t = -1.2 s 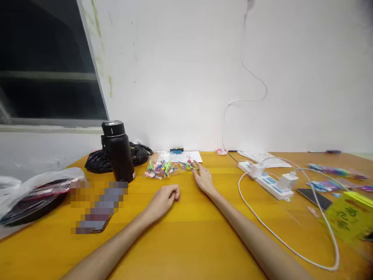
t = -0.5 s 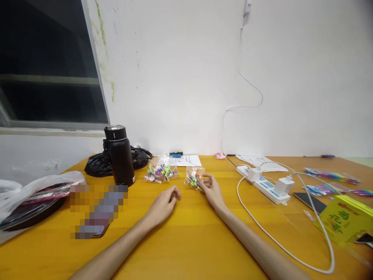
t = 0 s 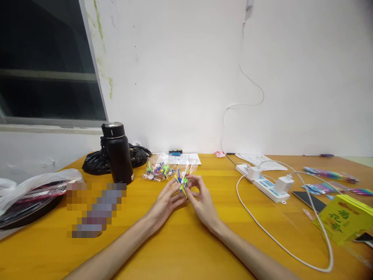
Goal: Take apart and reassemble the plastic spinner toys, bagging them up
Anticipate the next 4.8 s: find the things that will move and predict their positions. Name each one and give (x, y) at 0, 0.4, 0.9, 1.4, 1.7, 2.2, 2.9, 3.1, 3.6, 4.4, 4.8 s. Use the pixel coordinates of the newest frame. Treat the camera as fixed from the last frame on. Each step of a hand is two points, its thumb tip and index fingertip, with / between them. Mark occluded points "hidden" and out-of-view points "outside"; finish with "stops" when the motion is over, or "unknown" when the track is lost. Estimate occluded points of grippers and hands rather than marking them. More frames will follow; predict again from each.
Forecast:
clear plastic bag: (184, 179) (184, 179) (184, 174) (182, 187) (182, 186) (176, 187) (172, 192) (173, 193) (174, 194) (162, 180) (160, 178)
green spinner toy: (183, 185) (182, 184) (177, 180) (171, 186) (171, 187) (173, 191) (176, 193) (166, 194) (164, 196) (172, 186) (171, 184)
red spinner toy: hidden hidden (184, 174) (181, 194) (179, 192) (176, 187) (176, 195) (176, 198) (179, 200) (184, 190) (192, 194)
blue spinner toy: (178, 178) (175, 175) (173, 171) (172, 182) (169, 182) (167, 181) (168, 188) (168, 189) (171, 191) (189, 183) (194, 189)
yellow spinner toy: hidden (179, 192) (170, 187) (163, 195) (161, 189) (163, 179) (163, 186) (162, 188) (164, 190) (165, 184) (164, 182)
left hand: (181, 185)/(181, 178) (179, 183)/(175, 175) (174, 179)/(171, 169) (171, 189)/(169, 179) (168, 186)/(163, 175) (165, 182)/(165, 175) (163, 181)/(168, 179) (163, 183)/(168, 179) (164, 183)/(171, 181) (152, 172)/(157, 170) (148, 170)/(154, 168)
right hand: (187, 188)/(187, 180) (191, 187)/(188, 180) (210, 170)/(209, 164) (197, 178)/(198, 165) (201, 176)/(201, 170) (195, 182)/(190, 182) (185, 197)/(179, 187) (183, 205)/(174, 187) (181, 206)/(174, 193) (196, 187)/(193, 186) (200, 189)/(197, 188)

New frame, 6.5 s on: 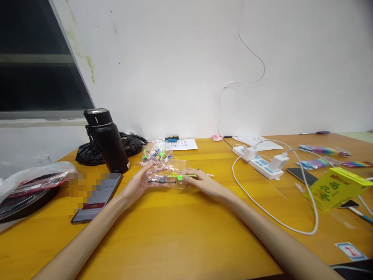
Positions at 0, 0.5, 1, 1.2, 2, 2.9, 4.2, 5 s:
clear plastic bag: (166, 173) (154, 162) (158, 168) (160, 170) (166, 178) (155, 164) (147, 177) (149, 177)
green spinner toy: (180, 178) (198, 163) (191, 174) (194, 179) stops
yellow spinner toy: (174, 176) (190, 160) (184, 176) (182, 178) stops
black spinner toy: (161, 181) (148, 169) (155, 173) (157, 175) (169, 180) (187, 174) (182, 181) (182, 181)
left hand: (154, 164)/(162, 161) (139, 155)/(147, 153) (144, 158)/(153, 157) (146, 160)/(156, 157) (156, 165)/(165, 162) (141, 159)/(148, 158) (147, 188)/(163, 174) (149, 183)/(160, 172)
right hand: (182, 178)/(178, 180) (200, 163)/(196, 167) (196, 172)/(191, 165) (191, 168)/(186, 168) (183, 180)/(180, 180) (193, 170)/(189, 168) (189, 184)/(182, 176) (189, 184)/(182, 176)

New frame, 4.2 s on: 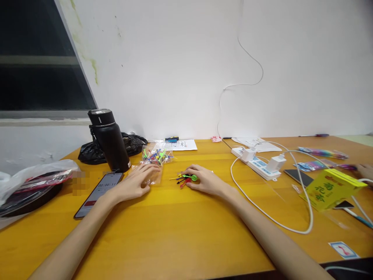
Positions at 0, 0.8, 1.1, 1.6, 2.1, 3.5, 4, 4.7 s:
left hand: (147, 186)/(163, 173) (149, 181)/(160, 172) (148, 179)/(159, 171) (152, 182)/(160, 170) (116, 196)/(104, 174) (160, 161)/(160, 151) (161, 151)/(153, 146) (161, 153)/(154, 144)

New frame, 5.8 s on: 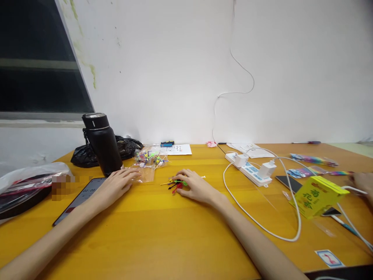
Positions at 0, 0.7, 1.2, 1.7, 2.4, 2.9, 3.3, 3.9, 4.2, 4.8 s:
white spinner stick: (202, 177) hidden hidden hidden hidden (186, 191) (186, 191) (193, 177) (181, 175) (167, 180)
white spinner disc: hidden hidden hidden hidden hidden (189, 192) (189, 192) (197, 178) (184, 176) (170, 182)
yellow spinner toy: (171, 183) hidden hidden hidden hidden hidden (164, 189) hidden hidden hidden
black spinner toy: (173, 186) (173, 186) (173, 186) hidden hidden (163, 194) (163, 197) (164, 202) stops
left hand: (131, 182)/(140, 176) (182, 200)/(184, 173) (173, 196)/(181, 181) (173, 196)/(182, 187) (170, 192)/(174, 191) (171, 194)/(175, 192) (172, 197)/(178, 186) (177, 202)/(185, 194) (178, 193)/(181, 183) (170, 184)/(174, 172)
right hand: (178, 189)/(171, 180) (185, 190)/(176, 177) (189, 182)/(185, 178) (182, 185)/(181, 186) (182, 185)/(181, 185) (187, 199)/(184, 186) (194, 191)/(192, 191) (199, 172)/(198, 174) (189, 172)/(188, 172) (177, 184)/(177, 180)

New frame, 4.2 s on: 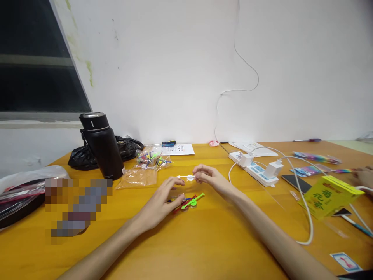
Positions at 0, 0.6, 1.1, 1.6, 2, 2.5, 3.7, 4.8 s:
white spinner stick: (187, 177) (174, 184) (175, 183) (177, 180) (180, 186) (179, 186) (178, 194) (199, 168)
white spinner disc: (190, 178) (177, 186) (177, 185) (175, 185) (177, 188) (179, 191) hidden (172, 182)
left hand: (185, 197)/(187, 186) (177, 189)/(180, 175) (182, 190)/(183, 185) (180, 188)/(178, 186) (182, 192)/(179, 191) (185, 195)/(182, 194) (185, 201)/(179, 201) (177, 185)/(176, 180)
right hand: (195, 174)/(194, 174) (184, 188)/(183, 183) (185, 188)/(185, 186) (182, 193)/(184, 188) (183, 191)/(176, 180) (184, 192)/(172, 189) (184, 196)/(181, 198) (202, 171)/(202, 170)

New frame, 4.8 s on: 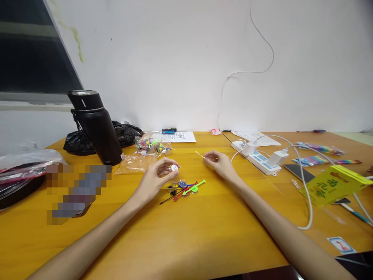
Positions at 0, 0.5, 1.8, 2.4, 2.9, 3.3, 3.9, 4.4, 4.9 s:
white spinner stick: (201, 156) (187, 162) hidden (182, 160) stops
white spinner disc: (174, 168) (174, 169) (174, 167) (205, 150) (214, 158) stops
green spinner toy: (195, 188) (195, 188) (195, 188) (195, 188) (195, 188) (195, 188) (192, 188) (187, 189) (202, 186)
red spinner toy: (180, 194) (180, 194) (180, 194) (180, 194) (180, 194) (180, 194) (180, 194) (180, 194) (189, 193)
left hand: (179, 172)/(177, 166) (179, 172)/(178, 168) (177, 167)/(178, 161) (169, 164)/(175, 167) (176, 176)/(180, 178) (178, 174)/(183, 177) (177, 182)/(181, 179) (179, 184)/(187, 178) (187, 197)/(194, 188)
right hand: (204, 158)/(204, 157) (193, 163)/(191, 162) (180, 169)/(174, 162) (203, 153)/(204, 149) (213, 158)/(214, 159) (212, 156)/(213, 154) (193, 194)/(189, 187) (193, 193)/(190, 189) (197, 183)/(197, 180)

